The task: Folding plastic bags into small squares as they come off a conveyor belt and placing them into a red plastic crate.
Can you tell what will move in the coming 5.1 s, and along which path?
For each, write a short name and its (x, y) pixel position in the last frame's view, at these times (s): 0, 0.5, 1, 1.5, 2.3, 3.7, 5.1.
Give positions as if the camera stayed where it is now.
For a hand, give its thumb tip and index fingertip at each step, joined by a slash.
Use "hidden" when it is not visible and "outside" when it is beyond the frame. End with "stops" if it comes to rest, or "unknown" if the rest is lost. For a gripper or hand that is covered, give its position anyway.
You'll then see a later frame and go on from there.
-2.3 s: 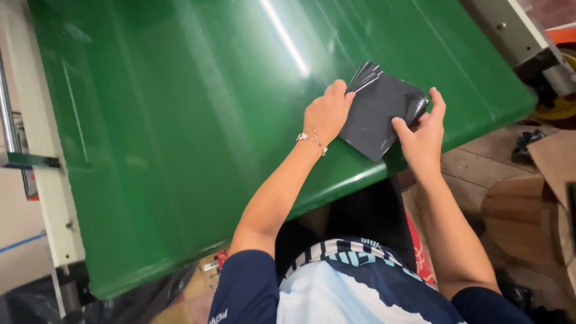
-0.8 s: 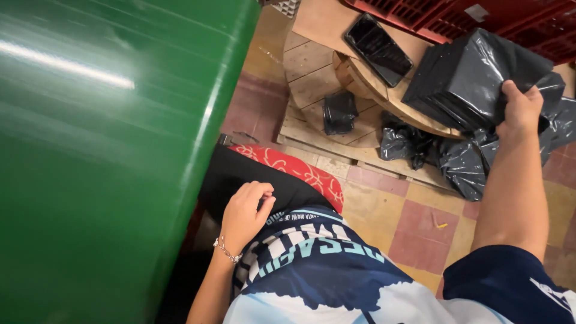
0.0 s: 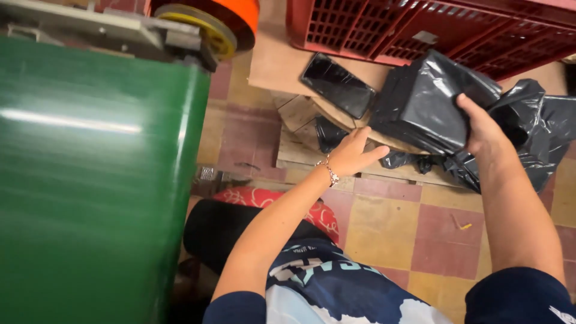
stack of folded black plastic bags: (438, 102) (426, 100) (462, 132) outside outside hidden hidden
black plastic bag: hidden hidden (82, 167) (82, 167) (82, 167) (82, 167) (108, 150)
left hand: (386, 150)/(370, 129) (383, 145)/(372, 124) (389, 148)/(386, 138) (472, 59)/outside outside (343, 133)/(330, 90) outside/(57, 322)
right hand: (458, 95)/(449, 104) (445, 97)/(436, 106) (481, 133)/(473, 136) outside outside (322, 95)/(287, 55) (207, 132)/(211, 118)

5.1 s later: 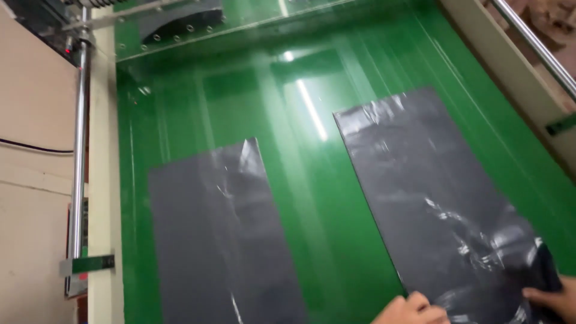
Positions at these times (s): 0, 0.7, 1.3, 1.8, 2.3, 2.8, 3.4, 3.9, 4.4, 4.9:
black plastic bag: (441, 212) (428, 209) (448, 254) (437, 246) (421, 223) (419, 222) (428, 251) (436, 251) (441, 251) (456, 258)
left hand: outside/(439, 323) outside outside (426, 231)/(413, 230) (387, 189)/(373, 183) (429, 259)/(429, 242) (383, 275)/(385, 254) (441, 277)/(430, 242) (411, 299)/(401, 300) (435, 251)/(425, 264)
right hand: (523, 289)/(531, 283) (532, 284)/(533, 260) outside (522, 240)/(544, 240) (479, 191)/(491, 182) (461, 182)/(464, 173) (513, 290)/(508, 288) (426, 268)/(438, 236) (428, 299)/(432, 264) (486, 304)/(474, 296)

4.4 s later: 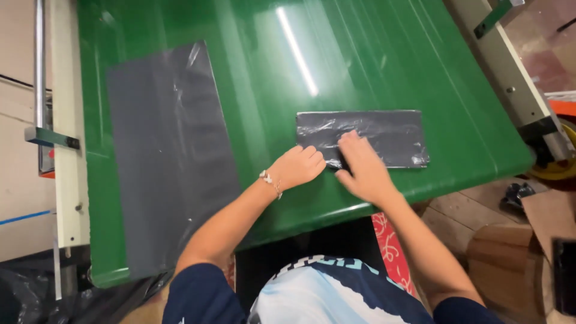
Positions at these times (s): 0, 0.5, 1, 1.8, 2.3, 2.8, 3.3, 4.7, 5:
black plastic bag: (362, 139) (375, 146) (381, 146) (376, 143) stops
black plastic bag: (171, 155) (171, 155) (171, 155) (184, 158) (180, 156) (211, 183) (224, 146) (215, 170) (223, 173)
left hand: (321, 166)/(314, 168) (346, 127)/(342, 145) (353, 143)/(333, 133) (189, 237)/(187, 236) (132, 259)/(136, 245) (136, 264)/(138, 254) (134, 133)/(131, 134) (172, 227)/(166, 218) (197, 234)/(193, 237)
right hand: (340, 171)/(344, 140) (385, 172)/(377, 168) (406, 185)/(412, 173) (224, 248)/(202, 210) (218, 209)/(203, 214) (284, 212)/(271, 205) (232, 99)/(234, 94) (252, 172)/(247, 173) (228, 221)/(205, 207)

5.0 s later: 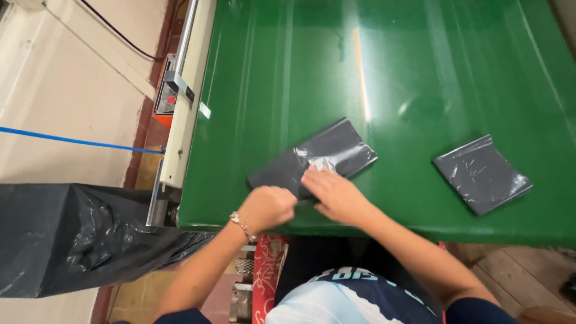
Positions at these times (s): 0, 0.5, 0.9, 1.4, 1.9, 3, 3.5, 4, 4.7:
black plastic bag: (481, 175) (481, 175) (481, 175) (481, 175) (481, 175) outside hidden hidden hidden
black plastic bag: (312, 159) (330, 165) (328, 169) (348, 157) (376, 164) outside hidden hidden hidden
left hand: (290, 205)/(286, 207) (269, 126)/(270, 135) (218, 118)/(216, 122) (326, 148)/(316, 155) (372, 155)/(366, 148) outside (452, 261)/(451, 259) (426, 247)/(422, 241) (496, 152)/(513, 136)
right hand: (321, 202)/(306, 181) (338, 199)/(326, 188) (345, 203)/(321, 192) (364, 177)/(358, 171) (390, 178)/(405, 163) outside unknown

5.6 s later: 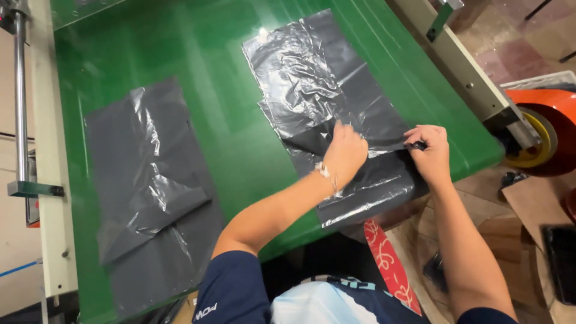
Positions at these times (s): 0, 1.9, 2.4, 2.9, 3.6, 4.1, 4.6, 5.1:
black plastic bag: (324, 95) hidden hidden outside (321, 97) (330, 105) (335, 112) (329, 121)
black plastic bag: (364, 187) (364, 187) (364, 187) (364, 187) (364, 187) (364, 187) (333, 119) (330, 125)
left hand: (356, 152)/(358, 151) (381, 159)/(398, 107) (406, 191)/(416, 129) outside (268, 63)/(274, 64) (360, 104)/(346, 76) (365, 112)/(349, 79) (359, 173)/(352, 132)

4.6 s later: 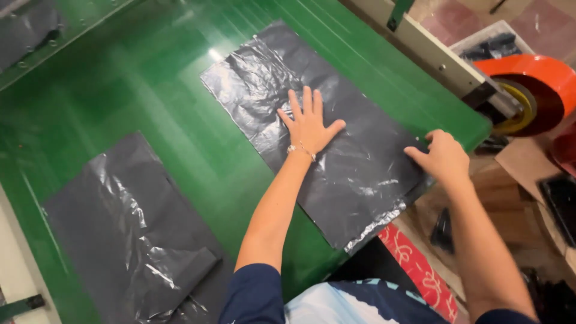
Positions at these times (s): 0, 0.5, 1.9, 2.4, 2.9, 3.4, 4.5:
black plastic bag: (320, 140) (317, 147) (294, 137) (293, 137) (310, 161) (311, 174) (319, 187)
black plastic bag: (317, 144) (318, 153) (295, 139) (293, 139) (311, 164) (311, 174) (319, 187)
black plastic bag: (131, 234) (131, 234) (131, 234) (131, 234) (131, 234) (131, 234) (136, 301)
left hand: (345, 126)/(319, 96) (363, 197)/(341, 153) (244, 135)/(236, 137) (303, 162)/(296, 141) (267, 197)/(259, 178) (287, 217)/(280, 201) (169, 254)/(164, 252)
right hand: (405, 154)/(428, 142) (394, 156)/(418, 144) (306, 95)/(320, 72) (316, 86)/(312, 80) (355, 135)/(357, 138) (374, 162)/(359, 164) (317, 230)/(311, 217)

